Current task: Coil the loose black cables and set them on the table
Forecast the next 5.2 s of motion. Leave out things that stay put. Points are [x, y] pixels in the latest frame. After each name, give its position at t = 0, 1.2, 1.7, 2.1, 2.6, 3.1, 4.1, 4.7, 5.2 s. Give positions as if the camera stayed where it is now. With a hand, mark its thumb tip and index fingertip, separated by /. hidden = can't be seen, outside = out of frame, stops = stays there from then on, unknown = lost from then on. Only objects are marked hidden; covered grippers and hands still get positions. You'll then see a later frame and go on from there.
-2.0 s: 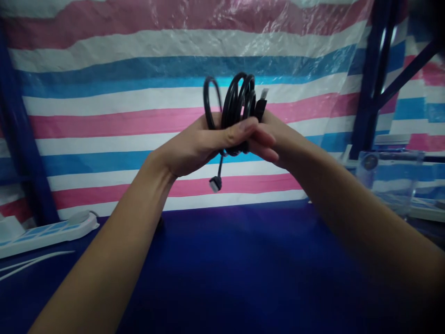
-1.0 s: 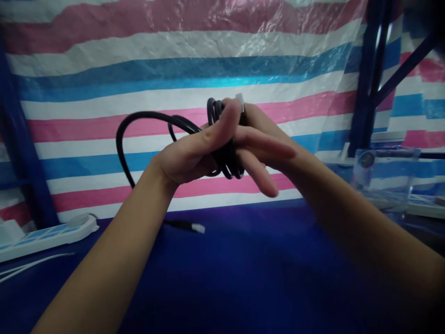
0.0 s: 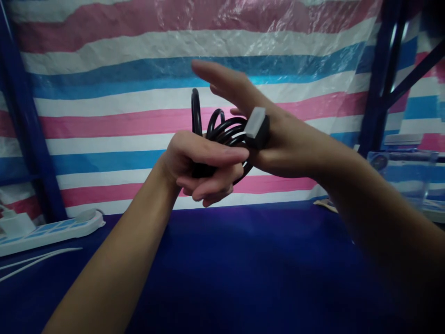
black HDMI cable: [222, 137] [237, 166] [238, 166] [238, 164] [281, 107] [275, 93] [253, 113] [242, 140] [235, 143]
left hand: [253, 158]/[193, 201] [243, 177]/[224, 192] [244, 178]/[225, 191] [247, 173]/[230, 185] [208, 87]/[210, 102] [225, 61]/[230, 96] [251, 63]/[224, 113] [254, 95]/[232, 135] [248, 102]/[236, 138]
right hand: [232, 150]/[193, 102] [234, 168]/[235, 167] [235, 167]/[237, 168] [235, 161]/[233, 160] [285, 101]/[281, 95] unknown

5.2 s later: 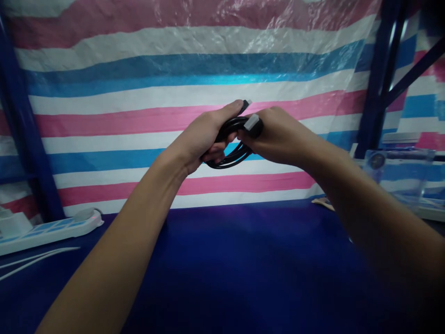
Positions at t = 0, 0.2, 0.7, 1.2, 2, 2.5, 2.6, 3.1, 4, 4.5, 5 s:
black HDMI cable: [233, 141] [227, 145] [245, 60] [255, 80] [277, 81] [265, 113] [257, 118] [249, 117] [299, 107] [268, 118] [249, 129]
left hand: [245, 100]/[234, 137] [252, 101]/[230, 137] outside/[192, 47] [233, 11]/[234, 94] [330, 62]/[278, 126] [291, 63]/[250, 108] [274, 79]/[241, 107] [246, 118]/[235, 122] [269, 133]/[270, 142] [249, 114]/[247, 132] [231, 91]/[238, 120]
right hand: [244, 135]/[248, 144] [240, 138]/[245, 146] outside/[278, 5] [280, 30]/[271, 46] [251, 94]/[270, 114] [250, 84]/[267, 98] [248, 92]/[270, 101] [253, 101]/[262, 109] [275, 104]/[289, 115] unknown

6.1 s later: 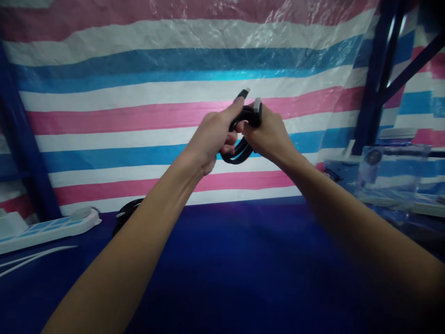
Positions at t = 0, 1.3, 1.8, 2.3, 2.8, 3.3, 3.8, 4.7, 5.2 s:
black HDMI cable: [240, 135] [202, 110] [223, 125] [220, 131] [217, 137] [213, 141] [221, 149] [228, 252] [238, 244]
left hand: [247, 95]/[243, 121] [169, 83]/[181, 108] [202, 85]/[202, 110] [206, 100]/[208, 117] [205, 104]/[208, 121] [202, 108]/[206, 122] [224, 115]/[220, 130] [219, 230]/[218, 243] [211, 230]/[217, 234]
right hand: [242, 126]/[243, 119] [235, 116]/[232, 101] [238, 147]/[224, 134] [229, 133]/[229, 116] [230, 135]/[229, 116] [226, 136]/[220, 130] [223, 124]/[221, 124] [230, 227]/[237, 246] [237, 223]/[238, 227]

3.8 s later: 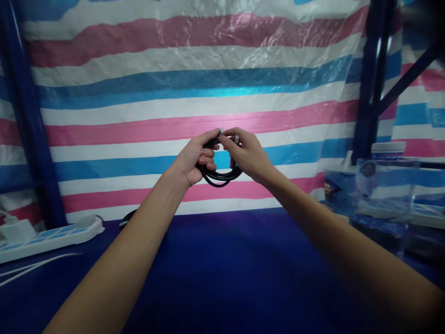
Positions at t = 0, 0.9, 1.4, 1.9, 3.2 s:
black HDMI cable: [219, 161] [226, 263] [236, 255] [236, 261] [225, 266]
left hand: [222, 131]/[218, 145] [217, 240]/[216, 253] [210, 240]/[216, 244] [214, 244]/[219, 239] [215, 247]/[213, 237]
right hand: [221, 138]/[219, 138] [228, 237]/[235, 257] [235, 233]/[236, 237] [236, 238]/[233, 237] [233, 257]/[229, 240]

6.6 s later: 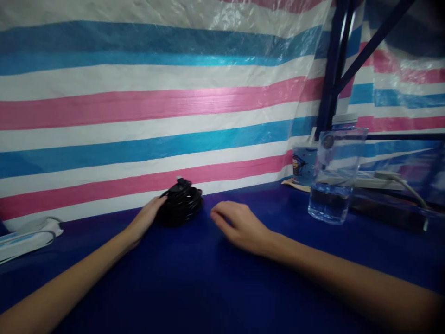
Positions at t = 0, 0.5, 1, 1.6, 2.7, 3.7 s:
black HDMI cable: [177, 195] [185, 197] [185, 197] [181, 196] [166, 195] [149, 221]
thin black cable: [188, 195] [205, 194] [205, 194] [207, 194] [241, 178] [240, 197]
thick black cable: [182, 205] [198, 207] stops
coiled black cable: [181, 215] [198, 216] stops
left hand: [168, 193]/[175, 195] [160, 233]/[167, 227] [161, 231]/[168, 229] [180, 216]/[187, 209] [165, 202]/[169, 199] [168, 224]/[166, 216]
right hand: [214, 216]/[216, 224] [210, 258]/[216, 261] [211, 258]/[214, 260] [211, 220]/[210, 216] [244, 172]/[244, 179] [240, 186]/[238, 188]

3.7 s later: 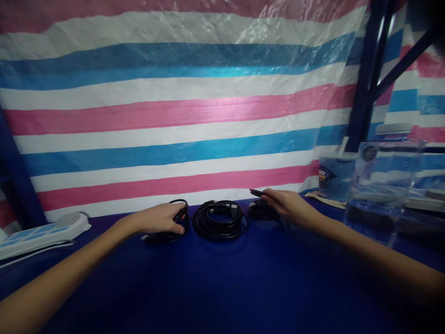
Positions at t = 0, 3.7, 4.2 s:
black HDMI cable: [170, 225] [151, 235] [151, 235]
thin black cable: [263, 208] [253, 191] [253, 191]
thick black cable: [220, 217] [228, 157] [232, 138]
right hand: [263, 196]/[259, 198] [261, 121]/[261, 133] [335, 97]/[326, 98]

